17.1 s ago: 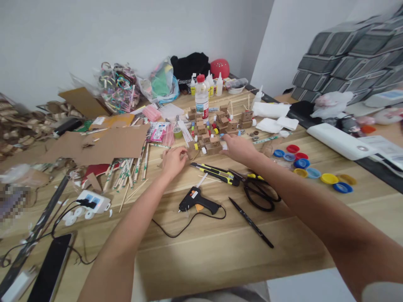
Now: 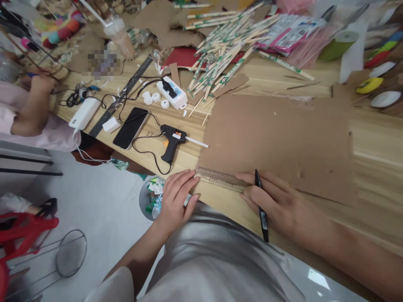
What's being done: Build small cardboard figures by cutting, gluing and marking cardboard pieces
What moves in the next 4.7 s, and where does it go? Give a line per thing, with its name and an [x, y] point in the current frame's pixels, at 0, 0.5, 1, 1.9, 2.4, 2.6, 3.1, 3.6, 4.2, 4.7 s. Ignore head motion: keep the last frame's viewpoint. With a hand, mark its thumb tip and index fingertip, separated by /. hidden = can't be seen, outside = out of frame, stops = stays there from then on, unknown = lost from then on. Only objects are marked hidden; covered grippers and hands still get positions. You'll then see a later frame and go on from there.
black marker pen: [262, 206] [262, 207] [261, 210] [261, 207] [330, 185] [380, 169] [326, 175] [311, 172] stops
clear plastic ruler: [222, 179] [223, 180] [222, 181] [224, 181] [240, 188] stops
left hand: [193, 192]/[200, 177] [195, 194]/[202, 176] [194, 194]/[201, 178] [242, 235]/[238, 195] [240, 225]/[236, 192] [240, 225]/[237, 190] [242, 224]/[241, 186] stops
right hand: [250, 191]/[237, 196] [255, 193]/[241, 201] [258, 195]/[238, 200] [250, 195]/[234, 195] unknown

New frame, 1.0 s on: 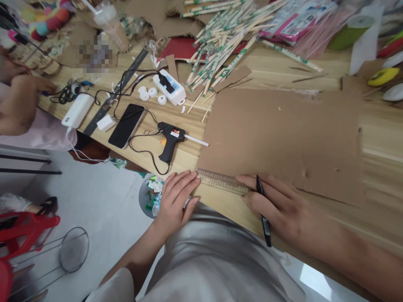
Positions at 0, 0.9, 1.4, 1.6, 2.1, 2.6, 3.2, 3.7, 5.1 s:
black marker pen: [264, 211] [264, 209] [342, 188] [402, 172] [336, 176] [318, 172] [317, 170] [316, 170] [312, 204]
clear plastic ruler: [223, 181] [225, 182] [241, 187] stops
left hand: [193, 195]/[201, 178] [244, 237]/[239, 195] [241, 226]/[237, 191] [242, 226]/[238, 190] [243, 226]/[242, 186] [243, 226]/[244, 187] [243, 226]/[244, 187] [243, 226]/[244, 187] [239, 220]/[237, 191]
right hand: [260, 196]/[239, 200] [252, 197]/[235, 196] unknown

